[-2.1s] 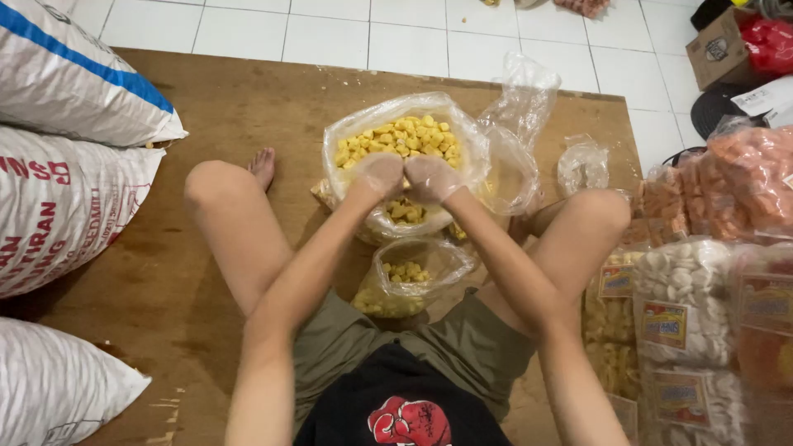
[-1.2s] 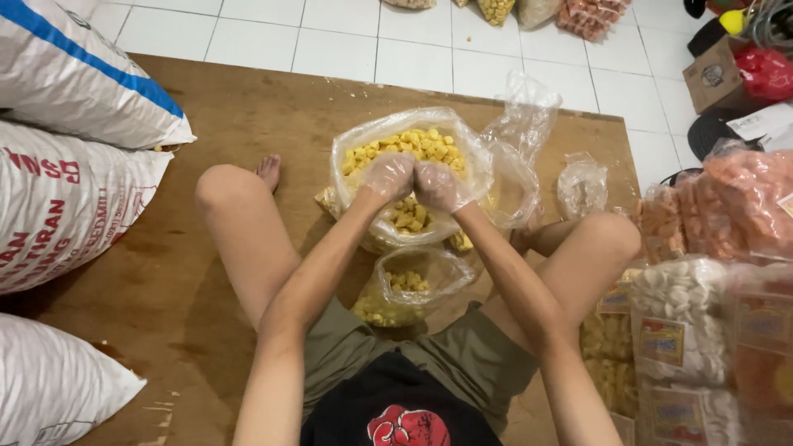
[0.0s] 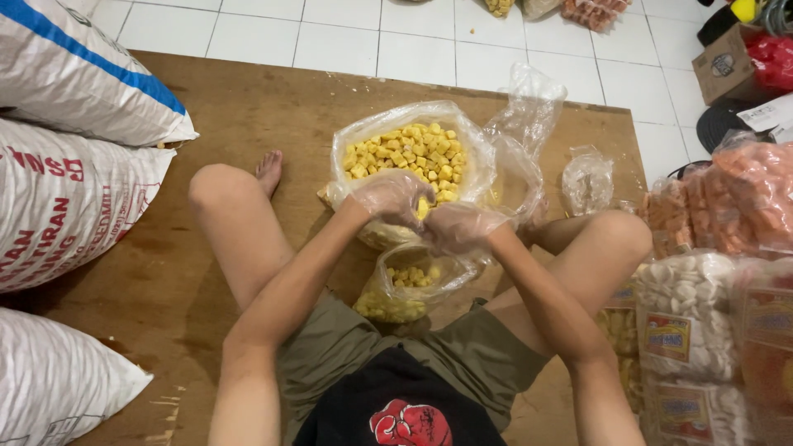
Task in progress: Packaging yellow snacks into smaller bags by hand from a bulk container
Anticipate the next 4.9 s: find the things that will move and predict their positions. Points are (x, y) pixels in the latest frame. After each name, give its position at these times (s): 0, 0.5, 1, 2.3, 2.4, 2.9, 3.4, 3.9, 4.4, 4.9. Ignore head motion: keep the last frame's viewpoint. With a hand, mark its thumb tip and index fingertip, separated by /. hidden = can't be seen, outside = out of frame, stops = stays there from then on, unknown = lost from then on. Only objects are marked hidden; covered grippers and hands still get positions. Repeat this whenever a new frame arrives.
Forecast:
left hand: (421, 238)/(432, 209) (403, 203)/(399, 179) (398, 188)/(396, 190) (421, 172)/(425, 159) (421, 171)/(425, 161) (385, 203)/(382, 192) (392, 200)/(393, 192) (428, 186)/(430, 185) (414, 173)/(406, 167) (397, 190)/(393, 194)
right hand: (438, 258)/(441, 251) (415, 200)/(409, 174) (398, 200)/(404, 197) (419, 176)/(417, 169) (418, 175)/(417, 165) (420, 207)/(409, 189) (395, 203)/(406, 194) (413, 202)/(414, 194) (422, 194)/(423, 182) (407, 211)/(413, 201)

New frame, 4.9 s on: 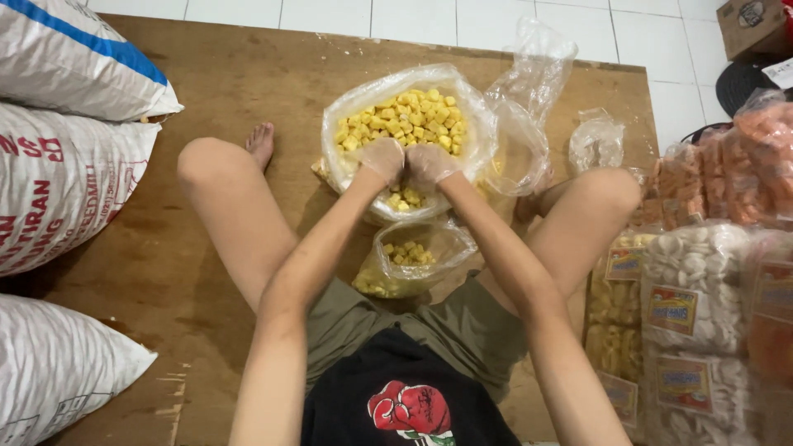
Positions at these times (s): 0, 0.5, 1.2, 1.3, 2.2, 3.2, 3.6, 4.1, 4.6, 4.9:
left hand: (395, 161)/(391, 165) (407, 143)/(408, 148) (434, 213)/(430, 200) (432, 197)/(426, 189) (395, 142)/(389, 142) (417, 149)/(411, 153) (434, 233)/(417, 234) (422, 242)/(409, 227) (389, 160)/(381, 159) (393, 138)/(389, 144)
right hand: (406, 183)/(412, 172) (403, 156)/(413, 143) (434, 200)/(435, 188) (422, 192)/(429, 188) (403, 163)/(401, 150) (408, 169)/(403, 149) (428, 236)/(431, 222) (429, 251)/(430, 233) (406, 170)/(403, 153) (399, 160)/(403, 144)

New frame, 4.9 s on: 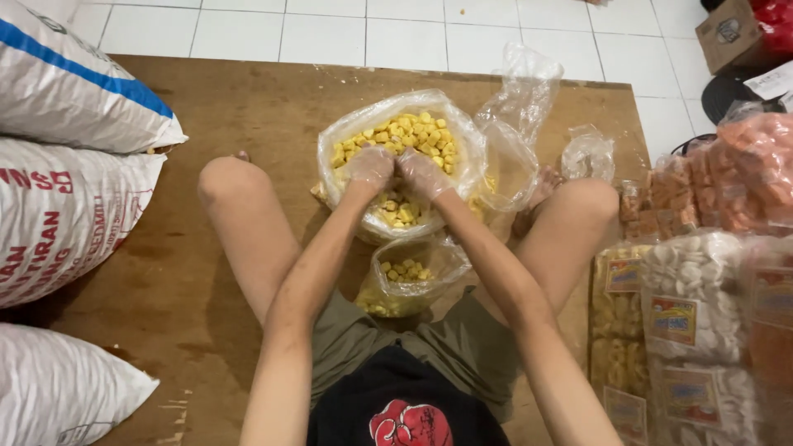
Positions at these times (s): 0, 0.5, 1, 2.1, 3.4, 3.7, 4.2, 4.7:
small clear plastic bag of yellow snacks: (409, 278) (409, 278) (409, 278) (409, 278) (409, 278) (401, 291) stops
left hand: (390, 162)/(387, 168) (394, 175)/(389, 168) (384, 174)/(382, 167) (404, 172)/(403, 161) (406, 256)/(398, 250) (404, 257)/(396, 253) (420, 280)/(409, 273) (415, 286)/(404, 276)
right hand: (396, 182)/(400, 167) (402, 177)/(399, 166) (411, 164)/(410, 153) (408, 168)/(401, 158) (424, 283)/(433, 281) (415, 295)/(427, 280) (447, 254)/(456, 254) (442, 262)/(452, 253)

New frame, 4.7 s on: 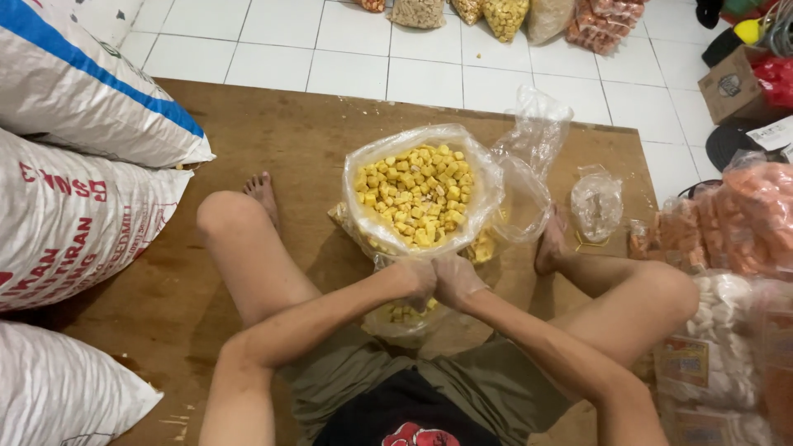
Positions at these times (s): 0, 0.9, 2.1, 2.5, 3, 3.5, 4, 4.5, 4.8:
small clear plastic bag of yellow snacks: (409, 315) (407, 298) stops
left hand: (423, 303)/(412, 293) (428, 239)/(431, 237) (405, 193)/(410, 193) (416, 189)/(420, 185) (385, 203)/(402, 201) (395, 208)/(395, 202) (414, 189)/(406, 192) (419, 248)/(413, 243) (403, 258)/(404, 247)
right hand: (449, 283)/(459, 275) (423, 232)/(427, 235) (398, 204)/(403, 188) (407, 195)/(406, 190) (428, 246)/(415, 231) (402, 214)/(409, 207) (420, 187)/(417, 181) (429, 266)/(418, 251) (417, 288)/(412, 266)

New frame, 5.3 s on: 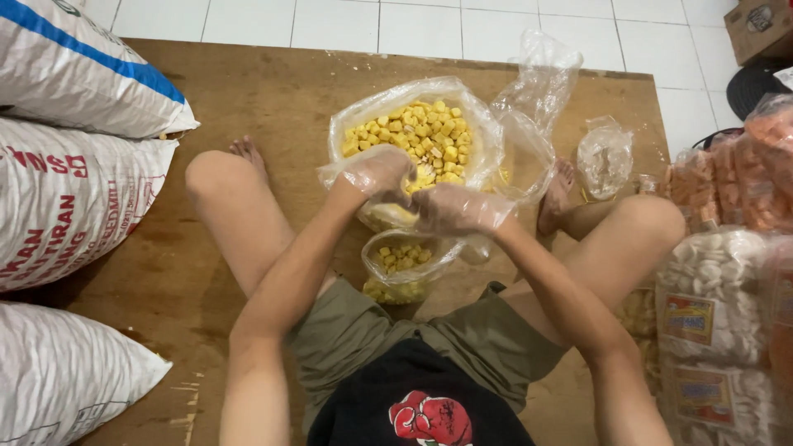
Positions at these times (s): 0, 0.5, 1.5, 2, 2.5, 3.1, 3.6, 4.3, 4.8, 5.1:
left hand: (407, 214)/(409, 191) (396, 170)/(388, 165) (414, 152)/(414, 137) (426, 158)/(432, 132) (405, 165)/(408, 149) (399, 169)/(393, 166) (420, 137)/(404, 135) (412, 235)/(408, 230) (396, 187)/(390, 174) (399, 187)/(403, 177)
right hand: (425, 237)/(423, 224) (412, 192)/(412, 171) (404, 159)/(404, 136) (416, 170)/(422, 158) (437, 196)/(429, 185) (403, 184)/(407, 171) (412, 152)/(422, 137) (420, 230)/(424, 222) (429, 187)/(433, 185) (420, 179)/(422, 166)

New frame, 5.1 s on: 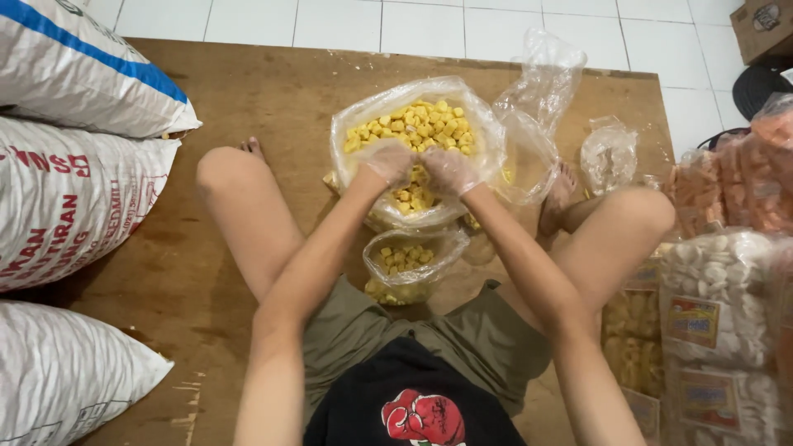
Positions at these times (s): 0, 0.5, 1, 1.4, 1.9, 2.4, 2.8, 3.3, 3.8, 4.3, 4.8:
left hand: (402, 187)/(406, 177) (410, 180)/(405, 175) (419, 185)/(411, 184) (427, 226)/(421, 223) (419, 237)/(415, 232) (397, 183)/(399, 169) (405, 176)/(403, 172) (424, 163)/(418, 157) (437, 187)/(430, 179) (436, 212)/(424, 206) (402, 171)/(398, 176)
right hand: (423, 179)/(425, 166) (413, 182)/(417, 166) (426, 183)/(429, 176) (429, 219)/(425, 212) (425, 238)/(414, 220) (424, 178)/(418, 166) (404, 189)/(410, 177) (417, 169)/(420, 159) (432, 192)/(416, 171) (423, 211)/(417, 196) (400, 198)/(412, 189)

